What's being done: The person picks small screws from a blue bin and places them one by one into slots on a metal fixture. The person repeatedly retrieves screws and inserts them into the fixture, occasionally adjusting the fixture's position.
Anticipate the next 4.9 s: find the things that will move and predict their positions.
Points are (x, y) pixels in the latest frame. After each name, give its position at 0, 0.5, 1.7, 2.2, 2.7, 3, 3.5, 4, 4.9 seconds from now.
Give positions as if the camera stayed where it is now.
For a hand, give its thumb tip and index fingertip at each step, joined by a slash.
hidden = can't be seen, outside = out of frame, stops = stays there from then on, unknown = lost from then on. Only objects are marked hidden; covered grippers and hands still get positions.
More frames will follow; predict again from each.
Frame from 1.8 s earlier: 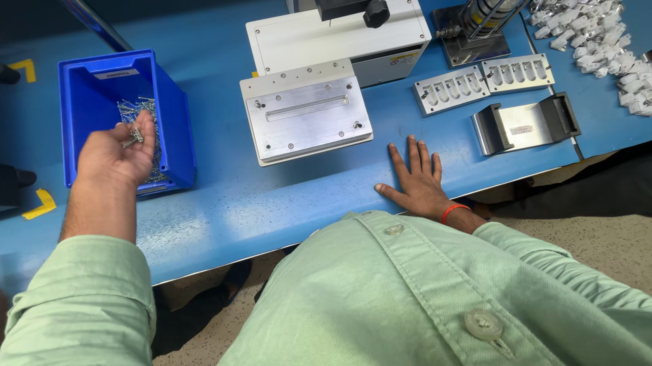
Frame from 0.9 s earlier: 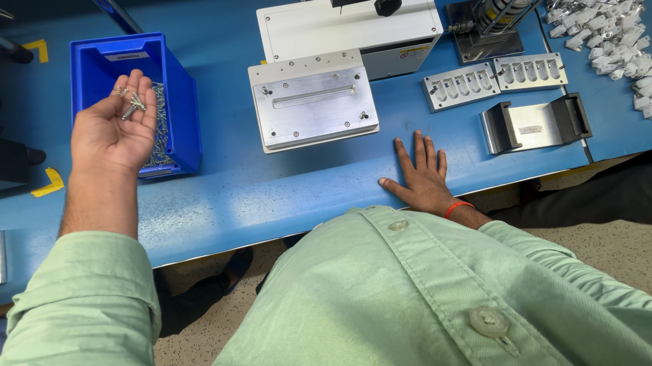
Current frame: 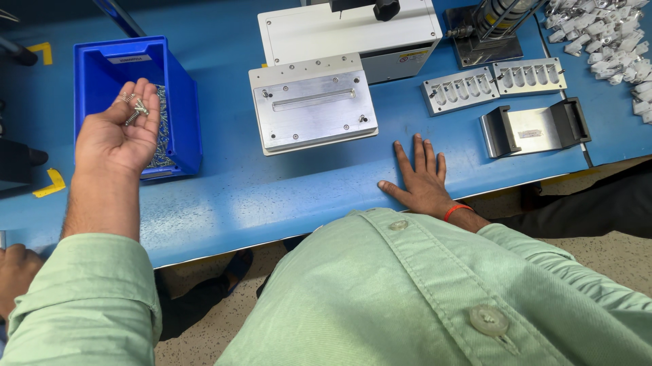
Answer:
handful of small silver screws: (137, 108) (132, 106) (139, 106) (143, 136) (244, 257) hidden hidden hidden hidden
metal five-slot fixture with white parts: hidden hidden (544, 119) (544, 119) (529, 123) (511, 104) (296, 109) (302, 124) (311, 118)
left hand: (124, 96)/(135, 82) (120, 105)/(132, 86) (116, 91)/(131, 83) (110, 107)/(127, 115) (242, 234)/(250, 232) (231, 295)/(240, 292) (239, 336)/(252, 332) (240, 336)/(254, 334) (263, 359)/(273, 351)
right hand: (383, 186)/(397, 147) (383, 186)/(397, 146) (382, 185)/(396, 146) (409, 191)/(405, 151) (541, 148)/(527, 102) (526, 138)/(511, 75) (314, 142)/(298, 77) (341, 161)/(321, 90) outside

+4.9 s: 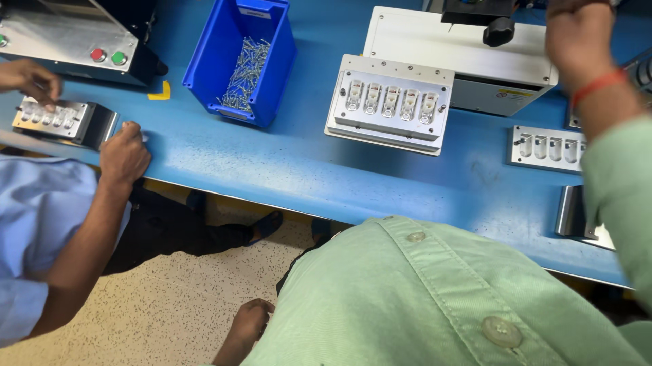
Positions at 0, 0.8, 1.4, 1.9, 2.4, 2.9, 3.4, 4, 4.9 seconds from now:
handful of small silver screws: hidden hidden hidden (287, 220) (283, 197) (335, 200) (378, 217) (409, 211) (430, 164)
left hand: (263, 310)/(274, 308) (259, 259)/(268, 266) (262, 244)/(269, 254) (292, 214)/(293, 223) (283, 183)/(293, 177) (338, 180)/(346, 177) (401, 193)/(402, 193) (433, 183)/(438, 190) (432, 150)/(439, 158)
right hand: (557, 29)/(557, 14) (584, 154)/(619, 143) (472, 203)/(466, 211) (473, 205)/(469, 211) (468, 205)/(466, 212) (449, 206)/(446, 209) (412, 208)/(405, 189) (453, 199)/(453, 184) (532, 118)/(533, 116)

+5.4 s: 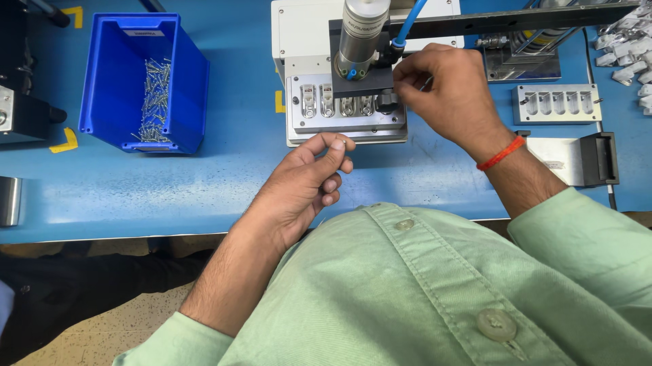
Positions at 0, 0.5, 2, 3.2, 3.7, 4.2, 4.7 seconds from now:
handful of small silver screws: hidden hidden (336, 162) (377, 125) (334, 146) (328, 148) (306, 144)
left hand: (343, 142)/(353, 151) (373, 138)/(383, 152) (335, 165)/(342, 147) (369, 126)/(374, 109) (327, 147)/(337, 133) (319, 149)/(332, 135) (316, 146)/(320, 134)
right hand: (401, 83)/(398, 76) (415, 124)/(411, 107) (410, 81)/(408, 72) (439, 87)/(438, 75) (419, 86)/(417, 81) (446, 81)/(453, 73) (330, 145)/(325, 131)

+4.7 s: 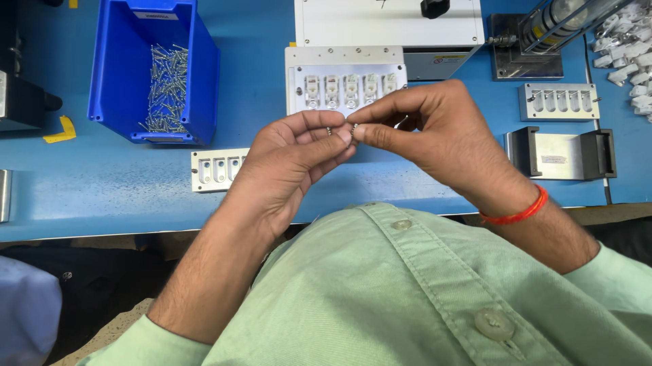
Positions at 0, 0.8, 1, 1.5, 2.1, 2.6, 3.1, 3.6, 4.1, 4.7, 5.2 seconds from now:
handful of small silver screws: (330, 131) (281, 129) (279, 127) hidden hidden hidden hidden hidden hidden hidden hidden
metal five-slot fixture with white parts: (350, 90) (350, 90) (350, 90) (350, 90) (350, 90) (335, 94) (110, 87) outside outside hidden hidden
empty metal five-slot fixture: (232, 169) (232, 169) (232, 169) (232, 169) (232, 169) (232, 169) (232, 169) (232, 169) (293, 156) (489, 106) (488, 97)
left hand: (342, 134)/(344, 122) (273, 135)/(271, 124) (271, 126)/(268, 117) (294, 104)/(295, 97) (256, 137)/(267, 138) (243, 174)/(247, 180) (192, 261)/(198, 264) (188, 288)/(193, 290) (220, 259)/(224, 263) (257, 220)/(254, 229) (179, 60)/(173, 50)
right hand: (359, 132)/(353, 119) (330, 89)/(331, 79) (326, 96)/(325, 80) (309, 111)/(308, 100) (320, 90)/(321, 85) (349, 132)/(330, 62) (174, 102)/(167, 53) (194, 161)/(182, 140) (332, 177)/(317, 157) (461, 144)/(476, 118) (405, 193)/(429, 147)

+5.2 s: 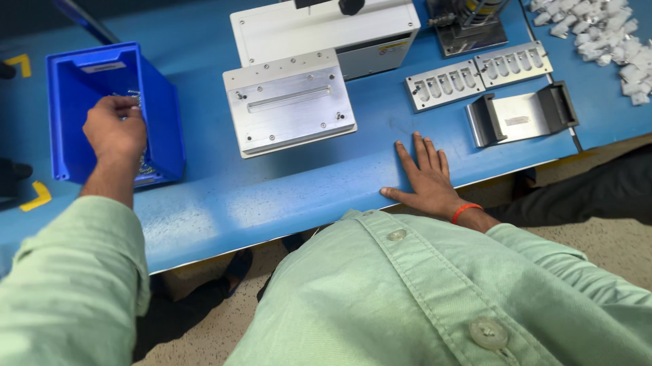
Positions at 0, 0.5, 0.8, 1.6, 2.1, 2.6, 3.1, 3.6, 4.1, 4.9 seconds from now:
handful of small silver screws: hidden hidden (126, 129) (116, 133) (95, 120) (101, 124) (106, 124) (111, 125) (115, 125) (232, 217)
left hand: (137, 110)/(130, 101) (136, 133)/(132, 127) (107, 128)/(115, 123) (98, 131)/(101, 122) (88, 116)/(85, 103) (90, 117)/(93, 105) (107, 112)/(110, 124) (144, 140)/(133, 128) (122, 126)/(118, 125) (231, 192)/(241, 185)

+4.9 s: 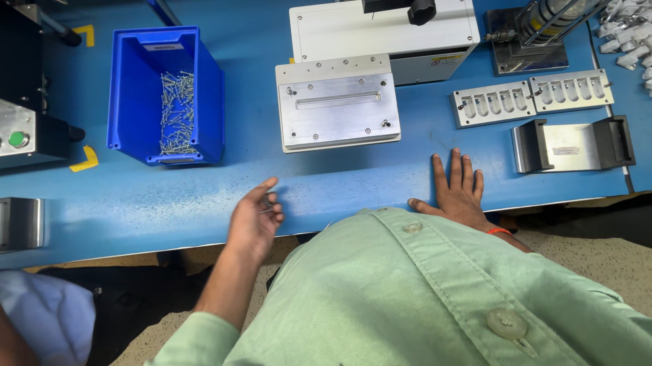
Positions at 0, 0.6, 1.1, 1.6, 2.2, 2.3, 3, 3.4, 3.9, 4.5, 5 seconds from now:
handful of small silver screws: (267, 208) hidden hidden (293, 192) stops
left hand: (269, 184)/(279, 179) (310, 184)/(312, 198) (306, 186)/(307, 199) (294, 182)/(297, 193) stops
right hand: (411, 206)/(437, 159) (408, 205)/(433, 159) (418, 205)/(429, 160) (435, 200)/(432, 163) (439, 192)/(435, 165) (440, 192)/(436, 165) (439, 185)/(439, 160) stops

